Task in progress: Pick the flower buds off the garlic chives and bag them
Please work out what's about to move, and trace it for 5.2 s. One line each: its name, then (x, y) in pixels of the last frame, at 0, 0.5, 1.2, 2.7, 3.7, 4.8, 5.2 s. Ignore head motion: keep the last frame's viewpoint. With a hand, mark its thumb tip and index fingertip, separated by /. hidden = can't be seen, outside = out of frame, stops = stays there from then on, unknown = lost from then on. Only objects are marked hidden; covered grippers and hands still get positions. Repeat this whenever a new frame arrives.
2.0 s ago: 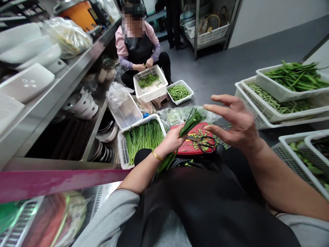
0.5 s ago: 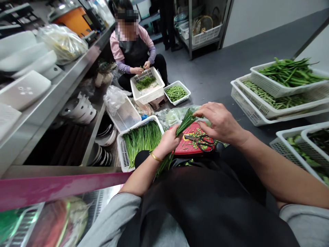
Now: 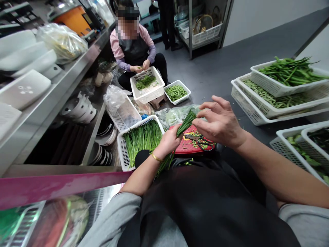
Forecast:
bunch of trimmed garlic chives: (174, 139) (165, 128) (167, 132) (168, 136) (162, 141) (161, 141) (159, 141)
left hand: (182, 134)/(184, 128) (169, 127)/(174, 119) (171, 130)/(176, 124) (172, 134)/(179, 129) (175, 142)/(164, 145) (174, 135)/(167, 140) (170, 136)/(168, 136)
right hand: (195, 122)/(194, 126) (194, 136)/(197, 142) (201, 132)/(194, 134) (222, 112)/(215, 119) (197, 126)/(193, 128) (190, 117)/(190, 120) (185, 121)/(187, 119)

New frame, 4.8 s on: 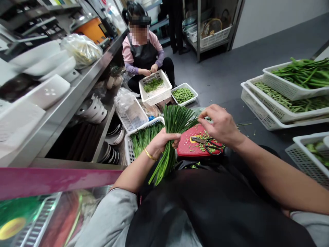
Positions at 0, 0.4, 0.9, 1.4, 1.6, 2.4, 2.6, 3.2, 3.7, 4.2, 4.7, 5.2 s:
bunch of trimmed garlic chives: (170, 141) (167, 142) (167, 140) (167, 141) (167, 141) (170, 140) (172, 140) (171, 138) (163, 130) (178, 123) (177, 125) (112, 113)
left hand: (183, 136)/(175, 141) (179, 136)/(176, 137) (177, 136)/(173, 138) (174, 136)/(169, 141) (175, 136)/(170, 141) (182, 133)/(176, 137) (185, 136)/(179, 135) (185, 133)/(178, 136) (171, 118)/(166, 125) (180, 106)/(177, 105) (181, 126)/(186, 117) (126, 112)/(125, 112)
right hand: (199, 119)/(199, 122) (194, 123)/(196, 120) (204, 117)/(200, 107) (198, 124)/(196, 123) (197, 125)/(197, 126) (189, 118)/(188, 119) (177, 127)/(177, 122) (183, 124)/(186, 126) (195, 123)/(195, 124) (173, 134)/(174, 131) (179, 135)/(172, 137) (190, 122)/(191, 125)

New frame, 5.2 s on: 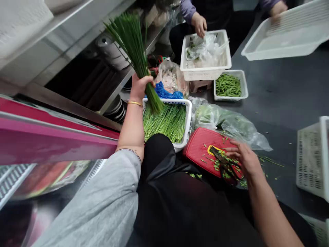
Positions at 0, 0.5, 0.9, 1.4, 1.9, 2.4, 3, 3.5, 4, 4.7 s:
bunch of trimmed garlic chives: (140, 69) (169, 112) (180, 124) hidden hidden hidden hidden hidden hidden hidden
left hand: (158, 78)/(156, 76) (172, 111)/(172, 108) (186, 123)/(182, 118) (163, 107)/(163, 107) (165, 109)/(165, 109) (162, 108)/(164, 108) (164, 112)/(166, 113) (167, 112)/(168, 114) (210, 113)/(212, 114) (212, 113)/(211, 115)
right hand: (232, 138)/(225, 138) (212, 143)/(211, 146) (208, 149)/(207, 153) (202, 152)/(201, 156) (198, 140)/(198, 142) (168, 106)/(167, 107) (165, 108)/(165, 109) (181, 86)/(180, 89) (256, 138)/(253, 140) (223, 140)/(221, 140)

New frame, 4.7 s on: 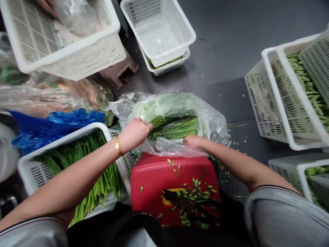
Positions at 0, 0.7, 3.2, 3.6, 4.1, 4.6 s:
bunch of budded garlic chives: (177, 128) (177, 128) (182, 123) (187, 123) outside hidden
clear plastic bag of chives: (177, 122) (178, 120) (177, 123) (172, 125) (163, 130) hidden
left hand: (145, 131)/(147, 132) (161, 149)/(172, 142) (182, 169)/(183, 172) (190, 165)/(192, 165) (176, 165)/(175, 150) unknown
right hand: (186, 142)/(184, 141) (187, 138)/(181, 124) (176, 124)/(176, 125) (184, 128)/(182, 126) (286, 155)/(264, 143) unknown

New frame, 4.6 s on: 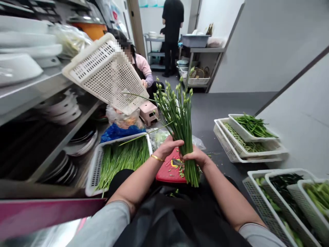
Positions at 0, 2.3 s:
bunch of budded garlic chives: (184, 134) (170, 152)
right hand: (183, 159)/(182, 153) (159, 159)/(160, 146)

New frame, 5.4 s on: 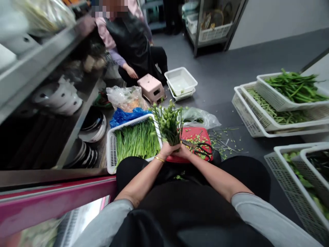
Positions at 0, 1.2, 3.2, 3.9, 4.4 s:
bunch of budded garlic chives: (172, 134) (166, 145) (160, 148) (161, 150) (163, 150)
few long garlic chive stalks: hidden hidden hidden (234, 128) outside
left hand: (181, 144)/(176, 140) (168, 172)/(170, 160) (158, 181)/(162, 173) (156, 186)/(163, 175) (159, 182)/(163, 175)

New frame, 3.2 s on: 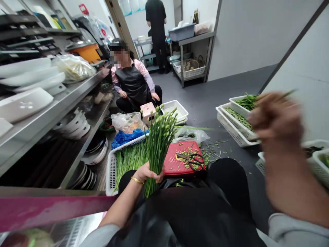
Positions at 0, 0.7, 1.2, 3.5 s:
few long garlic chive stalks: hidden (191, 130) (242, 109) (249, 100)

